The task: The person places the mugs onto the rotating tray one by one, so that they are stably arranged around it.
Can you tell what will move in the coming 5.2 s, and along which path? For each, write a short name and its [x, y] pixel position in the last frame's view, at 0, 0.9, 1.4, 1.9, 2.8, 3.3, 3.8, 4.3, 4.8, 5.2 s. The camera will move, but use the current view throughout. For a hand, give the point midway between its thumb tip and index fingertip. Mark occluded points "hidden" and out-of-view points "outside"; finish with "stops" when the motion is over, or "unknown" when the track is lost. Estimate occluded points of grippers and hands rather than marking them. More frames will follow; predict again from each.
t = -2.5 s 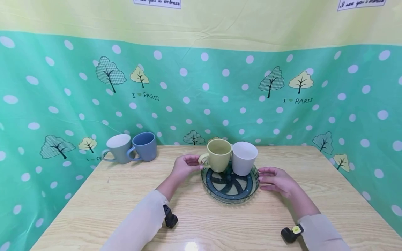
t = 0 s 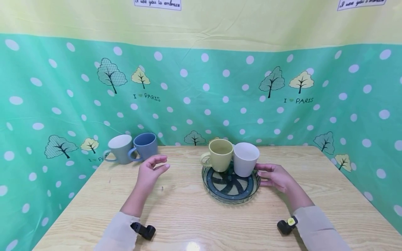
yellow mug: [220, 155] [220, 155] [220, 155] [220, 155] [223, 155] [224, 154] [225, 154] [227, 153] [229, 154] [230, 153]
white mug: [246, 160] [246, 161] [246, 161] [246, 161] [248, 162] [249, 162] [248, 163] [250, 164] stops
left hand: [164, 162] [147, 159] [136, 158] [130, 156] [126, 154] [128, 154] [127, 154] [128, 156] stops
right hand: [256, 171] [256, 172] [256, 172] [256, 173] [257, 174] [258, 172] [257, 172] [259, 175] [260, 178] [260, 179]

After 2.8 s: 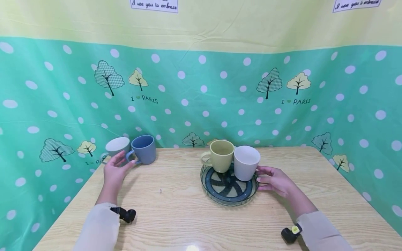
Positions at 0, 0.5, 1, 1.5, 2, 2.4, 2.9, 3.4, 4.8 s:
left hand: [124, 156] [125, 156] [125, 157] [126, 158] [128, 159] [129, 160] [129, 161] [129, 161] [132, 163]

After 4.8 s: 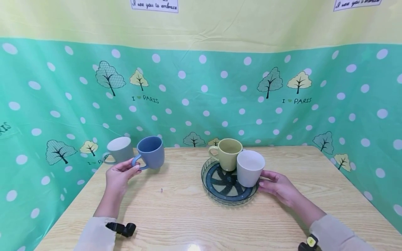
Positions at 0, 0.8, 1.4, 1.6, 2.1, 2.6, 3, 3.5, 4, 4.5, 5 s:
blue mug: [151, 153] [155, 154] [162, 154] [165, 154] [171, 156] [180, 157] [186, 158] [192, 157] [194, 156] [199, 157] [204, 157]
left hand: [134, 163] [137, 164] [143, 165] [145, 165] [150, 167] [160, 168] [166, 169] [172, 167] [174, 166] [180, 166] [186, 167]

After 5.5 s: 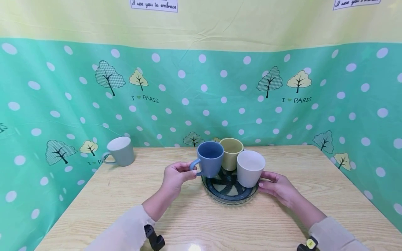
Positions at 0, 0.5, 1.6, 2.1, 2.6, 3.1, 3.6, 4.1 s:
blue mug: [210, 159] [212, 162] [214, 160] [215, 159] [217, 157] [218, 156] stops
yellow mug: [231, 153] [231, 153] [237, 151] [239, 150] [241, 151] [243, 152] stops
white mug: [250, 169] [250, 169] [249, 174] [249, 175] [248, 177] [246, 178] stops
left hand: [193, 169] [196, 173] [198, 171] [199, 169] [199, 165] [200, 162] [197, 161] [190, 162]

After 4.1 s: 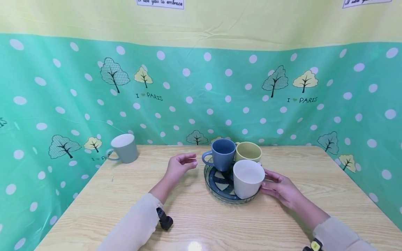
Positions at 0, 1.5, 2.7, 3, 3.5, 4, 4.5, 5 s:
left hand: [194, 160] [182, 165] [157, 161] [148, 160] [133, 158] [122, 156] [113, 152] [108, 150]

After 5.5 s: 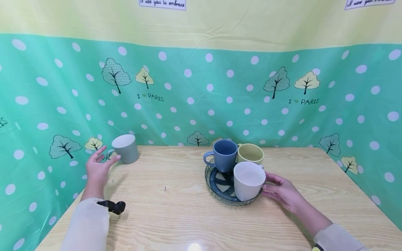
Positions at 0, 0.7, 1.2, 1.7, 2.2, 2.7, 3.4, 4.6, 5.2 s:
grey-green mug: [126, 149] [126, 149] [126, 150] [126, 150] [128, 151] [128, 148] [132, 148] [136, 149] [140, 151]
left hand: [108, 150] [108, 153] [108, 156] [109, 158] [109, 158] [110, 156] [112, 155] [115, 156] [118, 158]

